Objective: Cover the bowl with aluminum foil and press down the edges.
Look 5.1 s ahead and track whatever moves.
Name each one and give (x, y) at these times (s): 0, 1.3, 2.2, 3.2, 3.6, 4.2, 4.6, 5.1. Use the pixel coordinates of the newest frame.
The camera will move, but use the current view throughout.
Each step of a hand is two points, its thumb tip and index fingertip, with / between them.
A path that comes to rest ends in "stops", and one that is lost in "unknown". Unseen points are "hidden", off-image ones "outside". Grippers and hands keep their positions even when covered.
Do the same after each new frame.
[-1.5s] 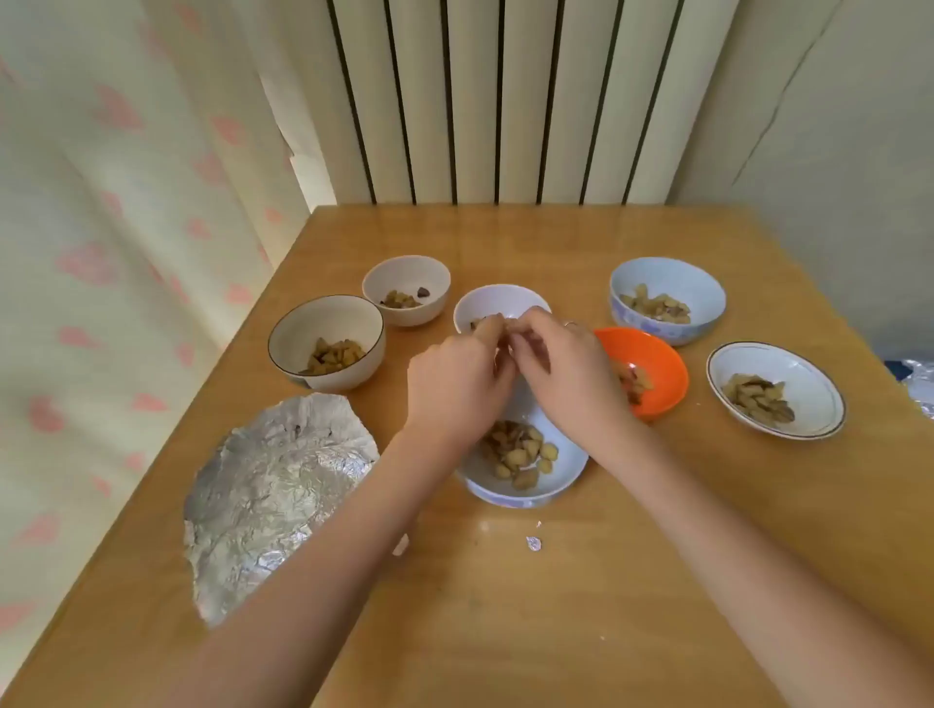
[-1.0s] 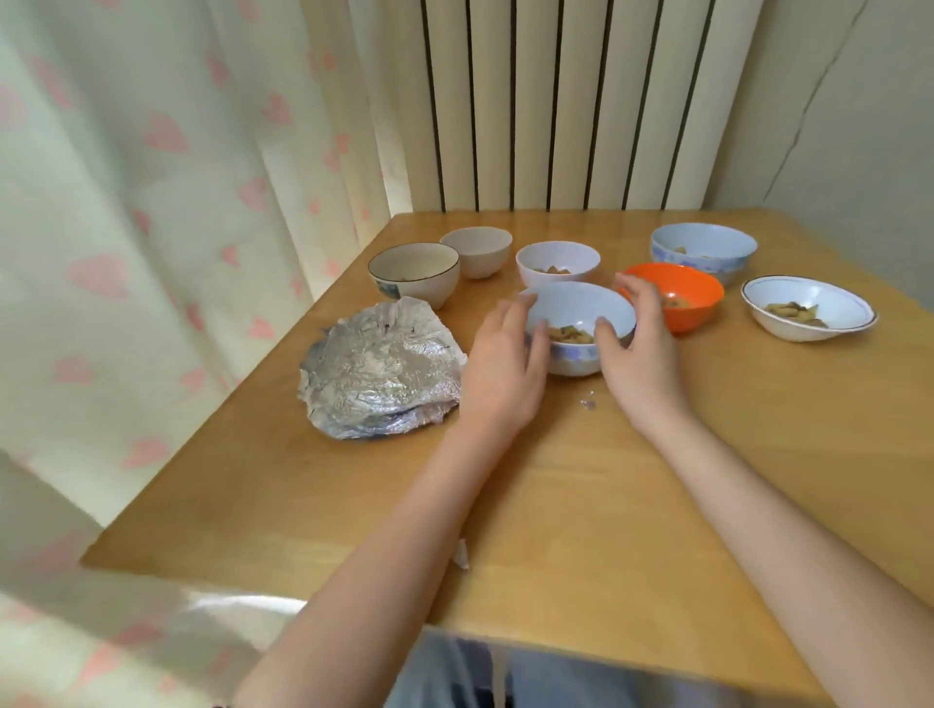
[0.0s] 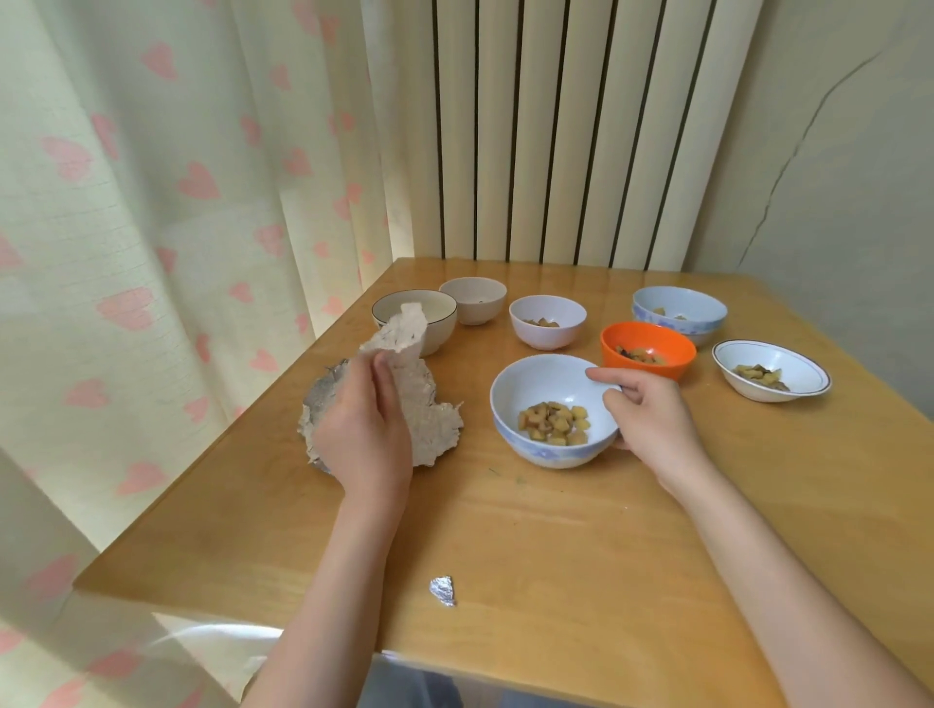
white bowl with blue pattern: (555, 413) (576, 493) stops
crinkled aluminum foil sheet: (400, 372) (625, 335) (608, 371) (566, 435) (565, 428) (567, 459) (572, 465) (570, 474)
crinkled aluminum foil sheet: (420, 423) (469, 411) (392, 410) stops
left hand: (368, 359)/(382, 366) (420, 370)/(390, 394) (387, 335)/(376, 332) (518, 351)/(494, 392) (498, 352)/(466, 392) (512, 391)/(472, 384) (620, 530)/(565, 363) (598, 570)/(552, 384)
right hand: (616, 395)/(586, 367) (666, 322)/(661, 323) (652, 346)/(639, 350) (627, 347)/(640, 407) (598, 414)/(588, 367) (616, 418)/(633, 408) (544, 443)/(528, 367) (539, 460)/(546, 389)

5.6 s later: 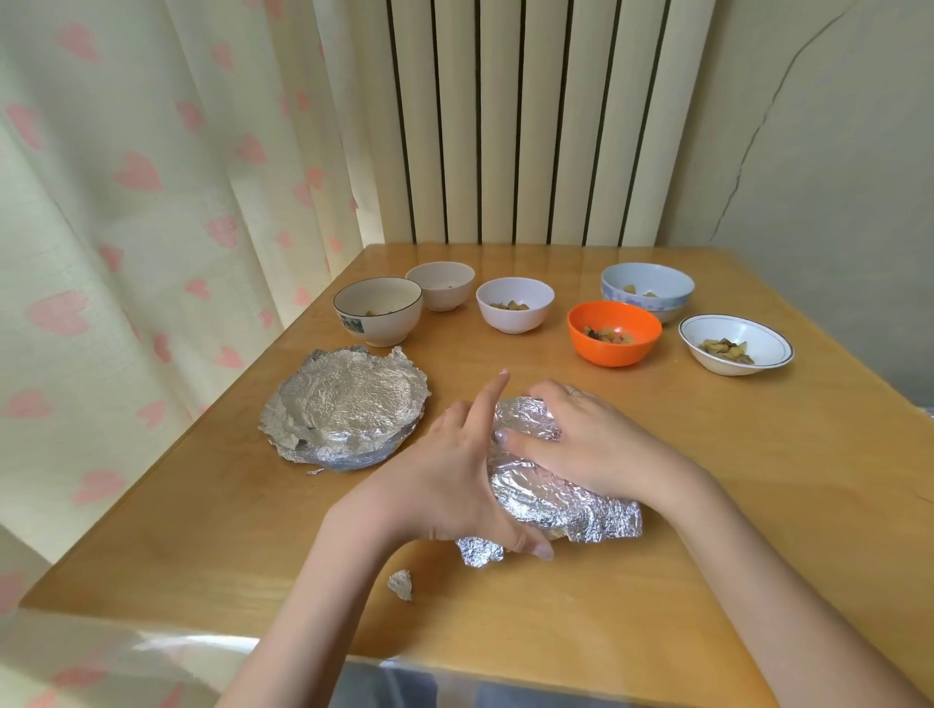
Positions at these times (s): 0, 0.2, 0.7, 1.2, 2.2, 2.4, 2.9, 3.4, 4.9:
white bowl with blue pattern: (537, 479) (537, 479) (537, 479) (535, 480) (533, 481) (533, 491) (531, 484) (531, 490) (537, 437)
crinkled aluminum foil sheet: (528, 467) (538, 468) (535, 470) (542, 469) (535, 472) (536, 475) (544, 473) (532, 474) (538, 425)
left hand: (553, 557)/(513, 360) (557, 512)/(500, 337) (551, 541)/(541, 364) (574, 546)/(531, 353) (509, 378)/(511, 379) (543, 504)/(527, 343) (542, 545)/(590, 402) (488, 360)/(495, 345) (519, 335)/(544, 359)
right hand: (495, 431)/(518, 390) (567, 367)/(552, 360) (578, 407)/(559, 395) (595, 367)/(537, 405) (597, 393)/(549, 386) (652, 383)/(622, 369) (610, 426)/(587, 397) (632, 450)/(635, 420) (612, 385)/(591, 377)

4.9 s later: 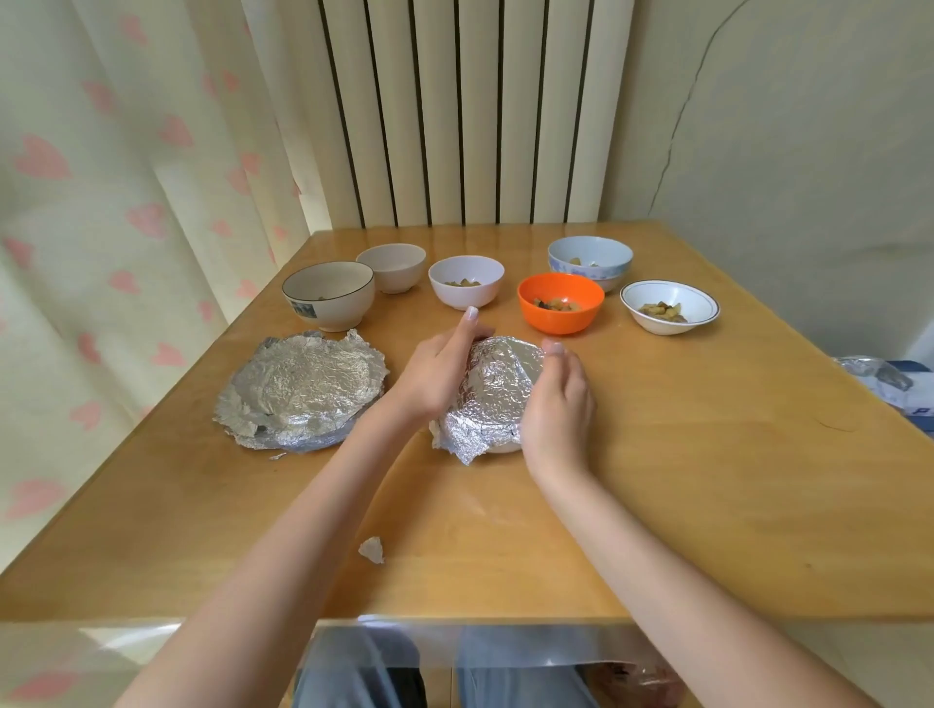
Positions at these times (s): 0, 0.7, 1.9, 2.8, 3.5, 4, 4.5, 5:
left hand: (471, 305)/(496, 329) (485, 304)/(503, 329) (435, 325)/(478, 357) (434, 323)/(470, 354) (448, 307)/(485, 351) (468, 293)/(498, 319) (456, 333)/(471, 332) (439, 316)/(481, 338)
right hand: (559, 347)/(541, 342) (503, 321)/(504, 363) (527, 308)/(493, 349) (578, 321)/(534, 324) (571, 334)/(529, 336) (568, 323)/(530, 325) (559, 302)/(517, 318) (569, 330)/(520, 349)

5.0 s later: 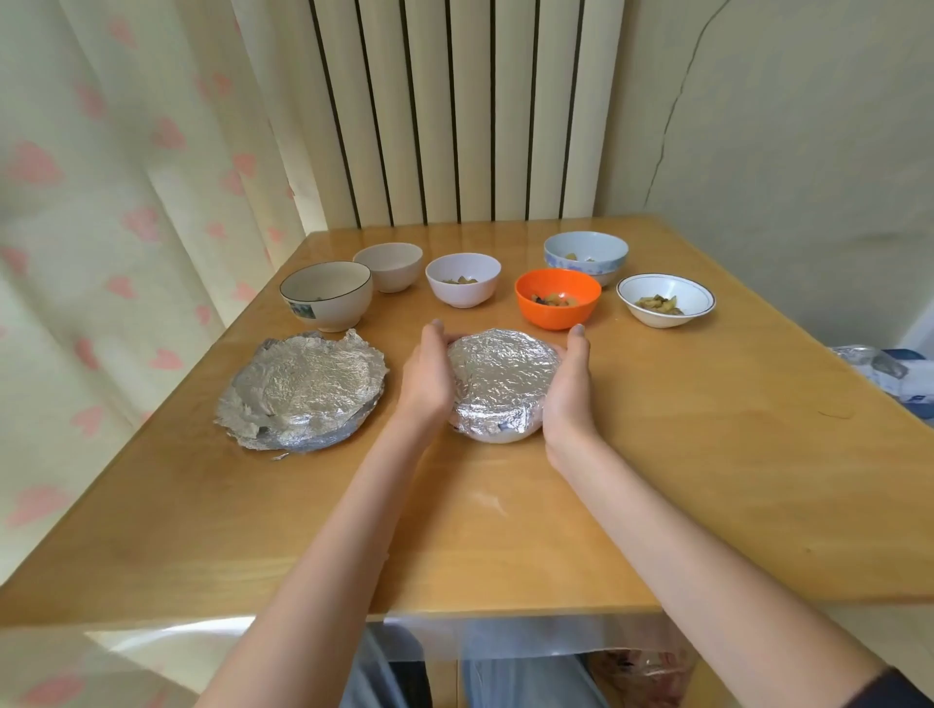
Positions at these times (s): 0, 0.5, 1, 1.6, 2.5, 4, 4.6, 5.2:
left hand: (437, 314)/(479, 335) (398, 307)/(428, 320) (416, 322)/(461, 328) (430, 290)/(478, 321) (448, 296)/(486, 329) (411, 315)/(470, 340) (490, 432)/(543, 305) (501, 438)/(563, 357)
right hand: (567, 324)/(519, 345) (620, 327)/(580, 331) (576, 330)/(524, 331) (566, 333)/(526, 334) (561, 322)/(519, 330) (565, 315)/(526, 321) (511, 440)/(555, 392) (525, 419)/(558, 389)

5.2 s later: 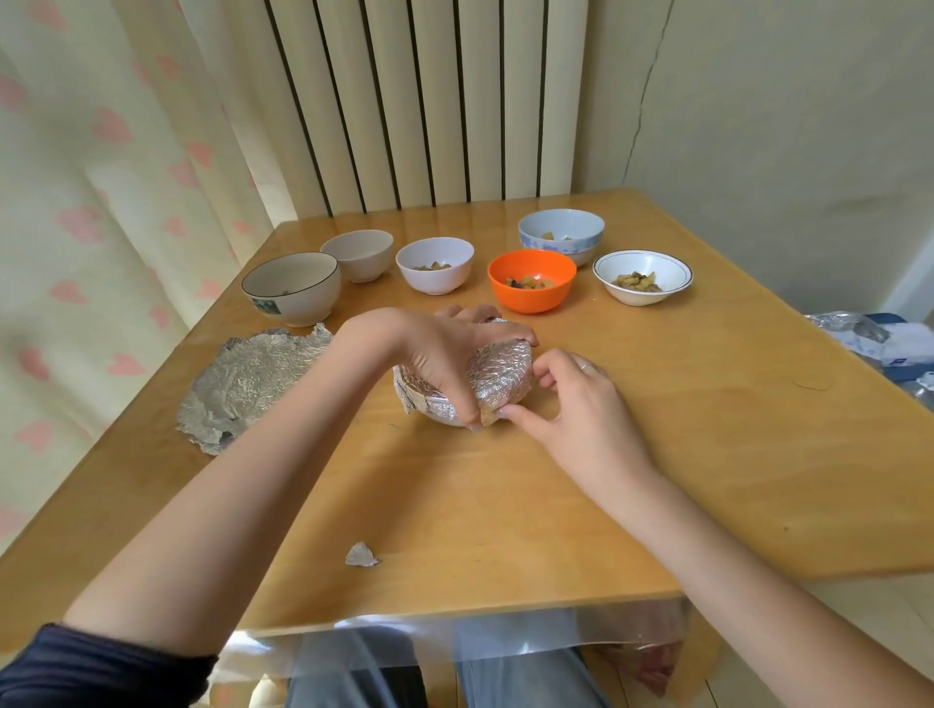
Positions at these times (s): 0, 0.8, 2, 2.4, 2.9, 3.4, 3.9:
right hand: (498, 408)/(531, 375) (514, 394)/(534, 380) (527, 368)/(543, 355) (505, 428)/(546, 396) (502, 398)/(556, 396) (517, 390)/(537, 384) (517, 388)/(547, 361)

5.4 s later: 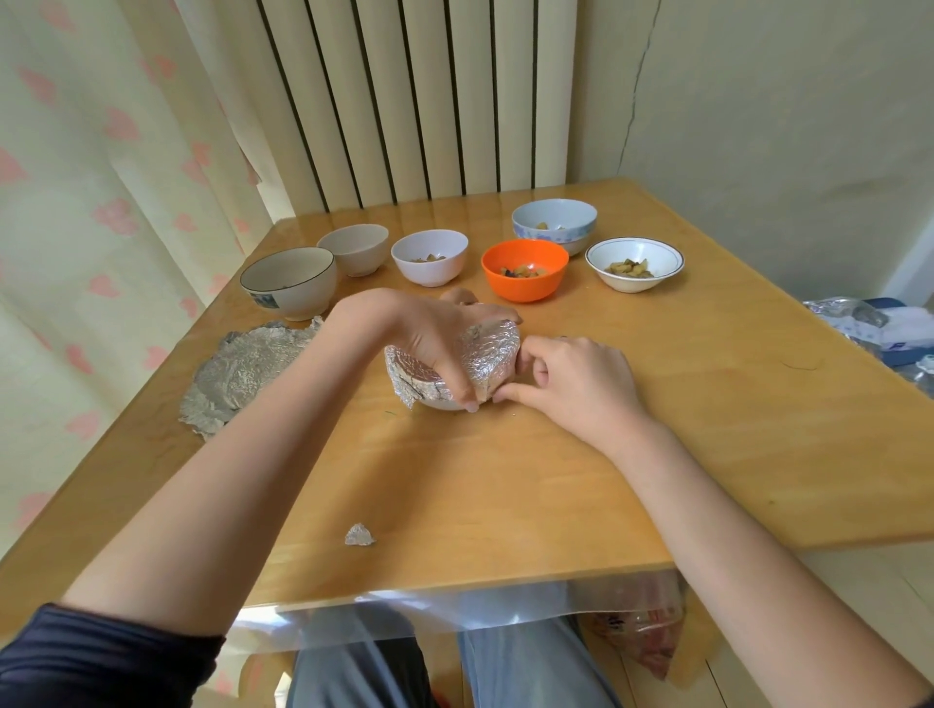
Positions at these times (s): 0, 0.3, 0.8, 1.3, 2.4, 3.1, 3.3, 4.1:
left hand: (471, 411)/(519, 314) (469, 409)/(520, 314) (471, 411)/(517, 316) (470, 410)/(518, 318) (472, 431)/(509, 288) (466, 424)/(521, 326) stops
right hand: (487, 390)/(522, 371) (496, 385)/(530, 372) (500, 388)/(539, 357) (506, 368)/(527, 341) (484, 414)/(516, 384) (488, 393)/(516, 385) (489, 389)/(522, 380) (494, 370)/(525, 367)

